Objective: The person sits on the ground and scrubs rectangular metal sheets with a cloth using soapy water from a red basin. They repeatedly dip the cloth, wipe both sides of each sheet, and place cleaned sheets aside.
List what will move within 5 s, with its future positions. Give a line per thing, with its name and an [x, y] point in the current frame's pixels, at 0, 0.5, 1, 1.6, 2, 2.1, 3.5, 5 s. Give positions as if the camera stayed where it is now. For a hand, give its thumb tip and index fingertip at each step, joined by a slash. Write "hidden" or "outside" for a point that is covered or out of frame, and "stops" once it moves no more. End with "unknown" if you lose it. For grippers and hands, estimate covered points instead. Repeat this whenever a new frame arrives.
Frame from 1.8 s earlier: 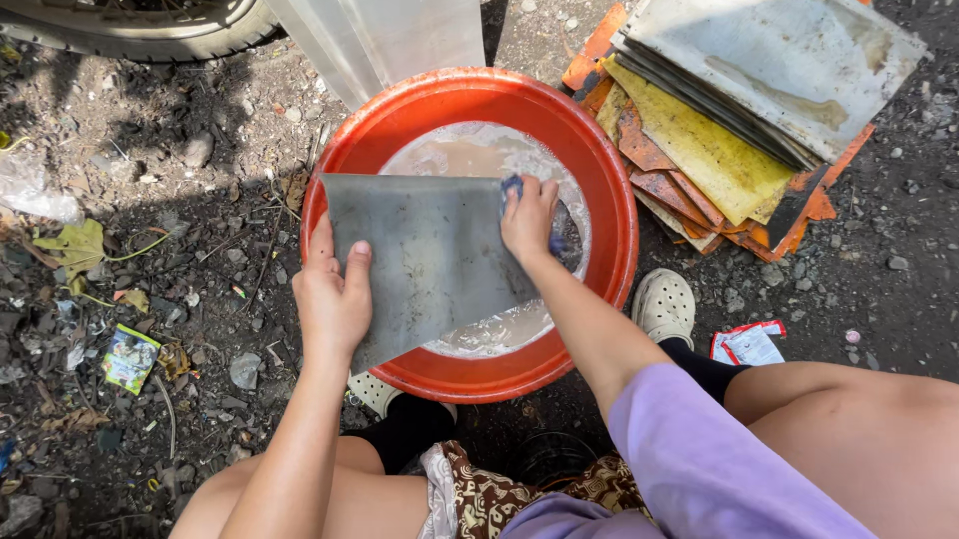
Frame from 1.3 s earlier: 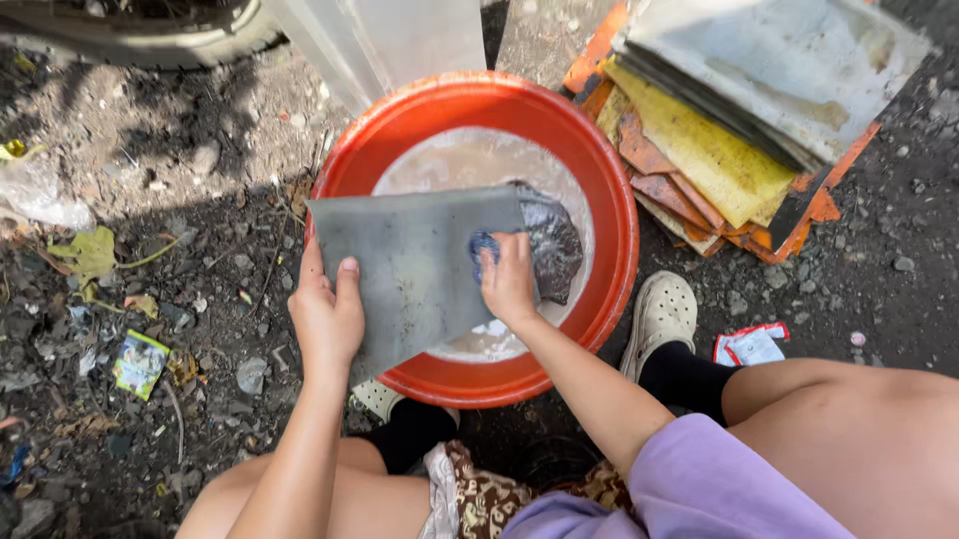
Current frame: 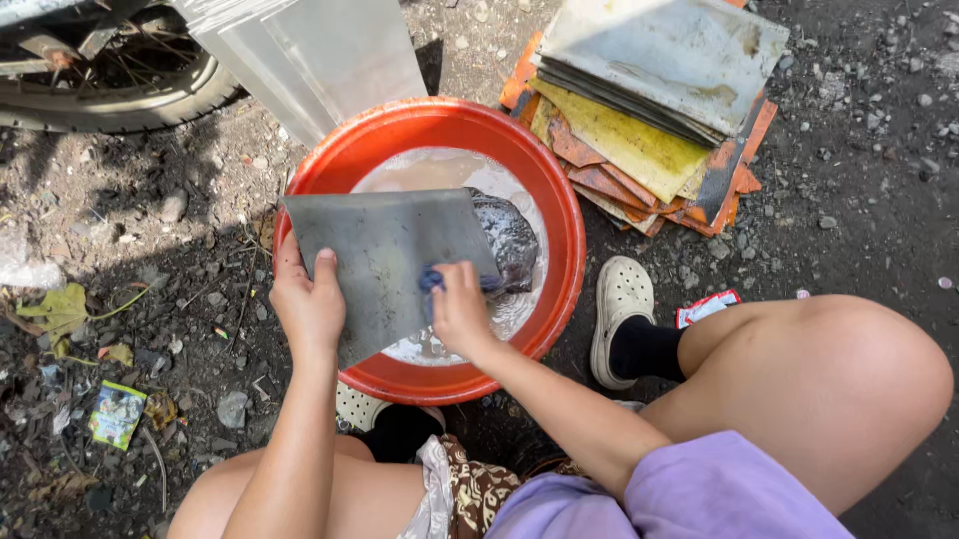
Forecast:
blue cloth: [435, 281] [456, 247] [467, 159] [462, 145] [458, 133] [416, 130] [467, 169] [506, 225]
gray metal sheet: [387, 266] [394, 260] [400, 239] [394, 246] [401, 243] stops
left hand: [325, 245]/[303, 214] [349, 251]/[315, 214] [346, 243]/[311, 210] [335, 250]/[289, 226] [342, 241]/[306, 206] [340, 240]/[307, 212] [363, 265]/[305, 228] [350, 249]/[299, 221]
right hand: [441, 281]/[444, 261] [447, 256]/[464, 233] [475, 168]/[469, 147] [491, 193]/[478, 180] [469, 121]/[470, 108] [429, 111]/[443, 97] [474, 179]/[467, 143] [488, 240]/[488, 210]

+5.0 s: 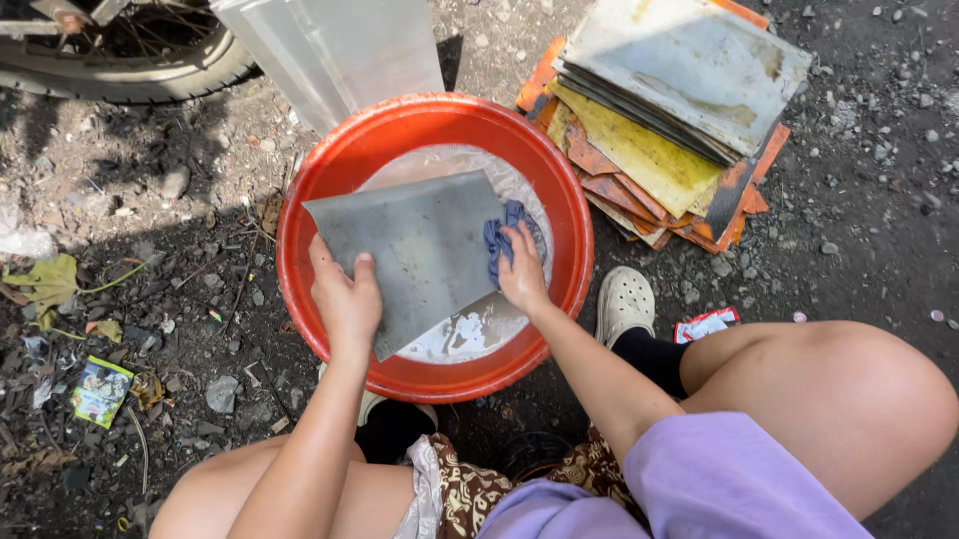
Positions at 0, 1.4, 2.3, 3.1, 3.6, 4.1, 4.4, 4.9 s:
blue cloth: [511, 237] [401, 222] [506, 217] [509, 229] [424, 265] [540, 248] [568, 262] [524, 294]
gray metal sheet: [415, 255] [448, 227] [414, 246] [416, 253] [413, 227] [419, 228] [485, 262] [443, 263]
left hand: [360, 257]/[312, 228] [347, 213]/[361, 192] [378, 247]/[341, 220] [366, 253]/[339, 234] [375, 242]/[344, 217] [372, 237]/[364, 207] [454, 299]/[486, 290] [360, 261]/[335, 235]
right hand: [493, 251]/[494, 222] [410, 246]/[386, 207] [496, 232]/[496, 202] [511, 263]/[506, 231] [434, 300]/[423, 267] [562, 243]/[549, 234] [583, 233]/[545, 234] [522, 260]/[511, 260]

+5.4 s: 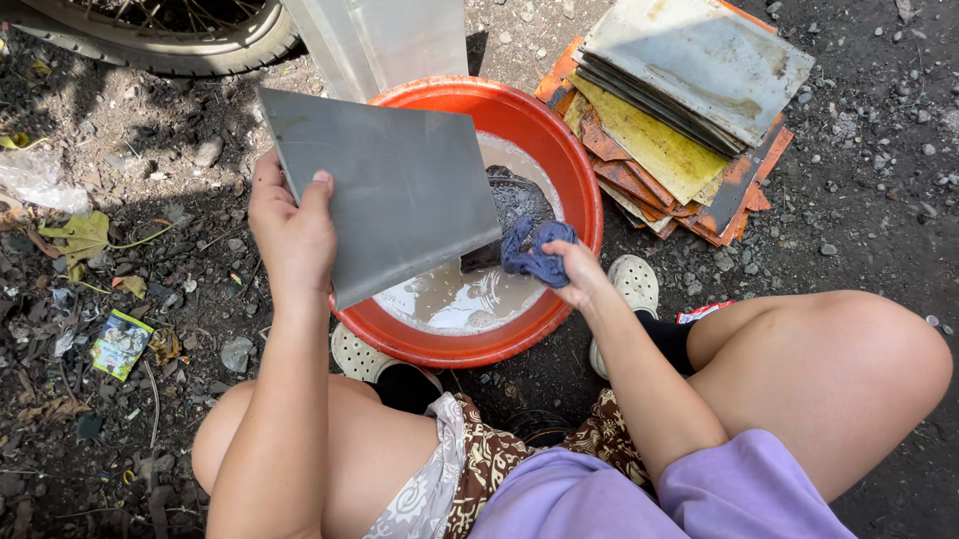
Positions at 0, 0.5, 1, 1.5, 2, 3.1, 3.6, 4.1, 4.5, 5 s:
blue cloth: [536, 250] [430, 213] [490, 194] [505, 286] [529, 312] stops
gray metal sheet: [387, 187] [423, 222] [434, 221] [413, 221] [409, 26] [409, 53] stops
stained gray metal sheet: [697, 63] [697, 63] [697, 63] [697, 63] [697, 63] [713, 50] [699, 89] [683, 103] [655, 143] [498, 188]
small bunch of dirty metal sheets: hidden hidden hidden hidden hidden hidden hidden hidden [638, 164] [490, 193]
left hand: [328, 183]/[309, 150] [390, 198]/[379, 179] [393, 195]/[381, 181] [356, 186]/[347, 176] outside [589, 54]/[573, 33] [602, 89]/[577, 88] [573, 112]/[551, 113] [556, 134]/[547, 133] [409, 220]/[389, 208]
right hand: [546, 245]/[540, 235] [461, 188]/[433, 167] [489, 188]/[488, 166] [515, 289]/[507, 269] [534, 254]/[527, 240] [758, 148]/[789, 133] [749, 157]/[760, 157] [735, 192]/[751, 185] [724, 207]/[723, 193] [604, 204]/[593, 191]

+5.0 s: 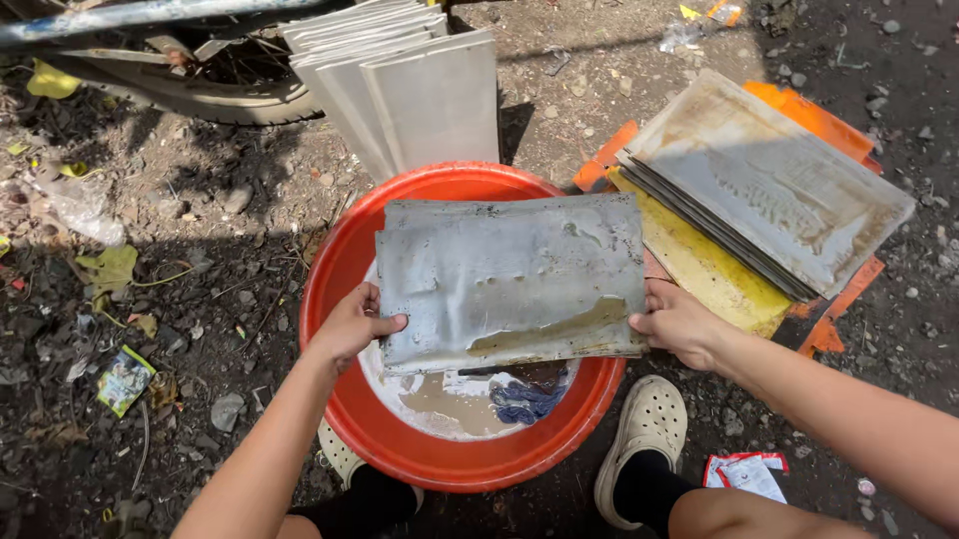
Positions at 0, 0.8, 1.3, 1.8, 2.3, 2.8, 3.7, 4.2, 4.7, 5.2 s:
blue cloth: [524, 400] [524, 400] [524, 400] [542, 425] [514, 444] [496, 437] [441, 417] [358, 386] [498, 304] [419, 286]
stained gray metal sheet: [512, 284] [356, 313] [353, 318] [362, 332] [373, 322] [367, 314] [356, 260] [456, 293] [411, 319] [438, 314]
small bunch of dirty metal sheets: [509, 277] [362, 314] [354, 323] [360, 338] [349, 336] [280, 324] stops
left hand: [406, 320]/[388, 303] [279, 356]/[255, 345] [366, 381]/[361, 361] [453, 430]/[459, 423] [345, 376]/[336, 376] [314, 375]/[290, 375] [195, 358]/[196, 347] [362, 368]/[359, 335] [359, 366]/[333, 327] [380, 375]/[344, 332]
right hand: [632, 320]/[622, 299] [438, 345]/[443, 324] [469, 400]/[466, 393] [512, 441]/[501, 426] [464, 438]/[450, 426] [460, 442]/[457, 420] [424, 402]/[433, 387] [352, 379]/[353, 332] [476, 334]/[475, 306] [407, 318]/[411, 277]

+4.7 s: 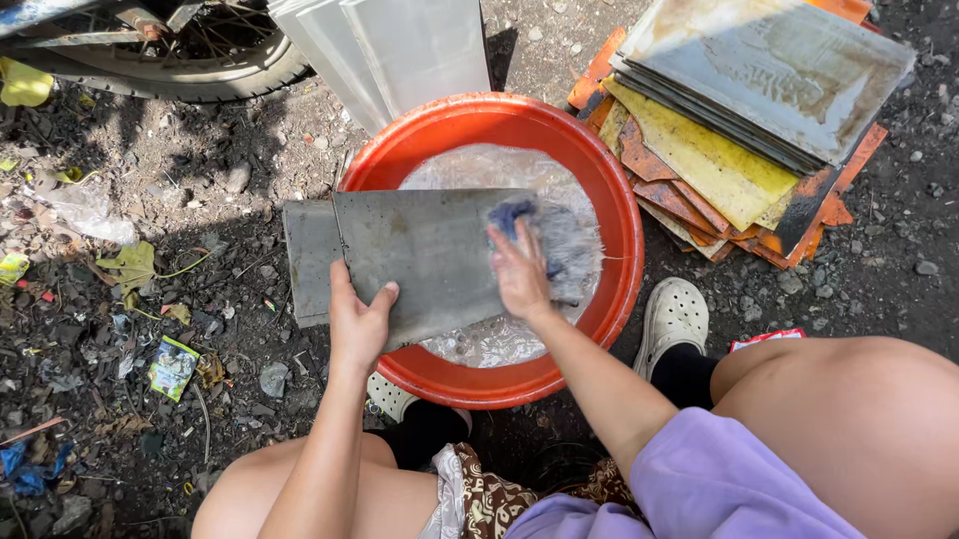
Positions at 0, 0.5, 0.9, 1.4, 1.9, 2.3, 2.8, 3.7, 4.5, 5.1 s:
blue cloth: [512, 222] [441, 196] [522, 194] [539, 296] [581, 262] [533, 264] [434, 279] [429, 189] [405, 266] [435, 246]
stained gray metal sheet: [427, 262] [453, 252] [446, 257] [423, 259] [361, 234] [436, 254] [434, 270] [418, 275] [437, 249] [430, 260]
left hand: [394, 285]/[364, 254] [417, 288]/[377, 252] [415, 293]/[378, 260] [403, 297]/[362, 270] [419, 300]/[379, 263] [380, 272]/[363, 257] [373, 271]/[349, 260] [381, 272]/[354, 277] [370, 264]/[348, 258] [375, 267]/[347, 266]
right hand: [495, 256]/[490, 230] [433, 233]/[431, 193] [522, 216]/[523, 188] [530, 282]/[526, 270] [545, 249]/[525, 225] [524, 267]/[530, 220] [434, 312]/[441, 281] [442, 224]/[449, 197] [422, 299]/[425, 276] [442, 266]/[448, 251]

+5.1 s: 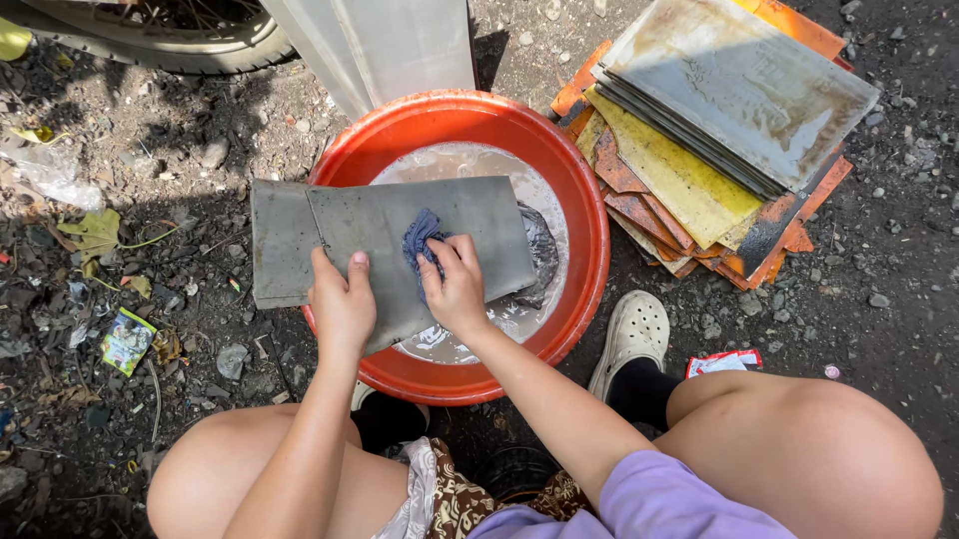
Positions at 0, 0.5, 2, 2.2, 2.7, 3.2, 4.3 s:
blue cloth: [423, 240] [421, 183] [547, 246] [598, 199] [520, 144] [499, 128] [478, 347]
stained gray metal sheet: [420, 252] [427, 247] [427, 218] [466, 174] [444, 240] [435, 234] [402, 228]
left hand: [360, 256]/[332, 253] [371, 250]/[347, 257] [350, 292]/[335, 260] [394, 288]/[367, 260] [351, 247]/[295, 217] [367, 259]/[350, 257] [324, 243]/[307, 222]
right hand: [428, 260]/[435, 246] [430, 214]/[437, 197] [549, 210]/[537, 212] [582, 162]/[576, 143] [498, 176]/[513, 119] [478, 164]/[504, 120] [480, 353]/[462, 340]

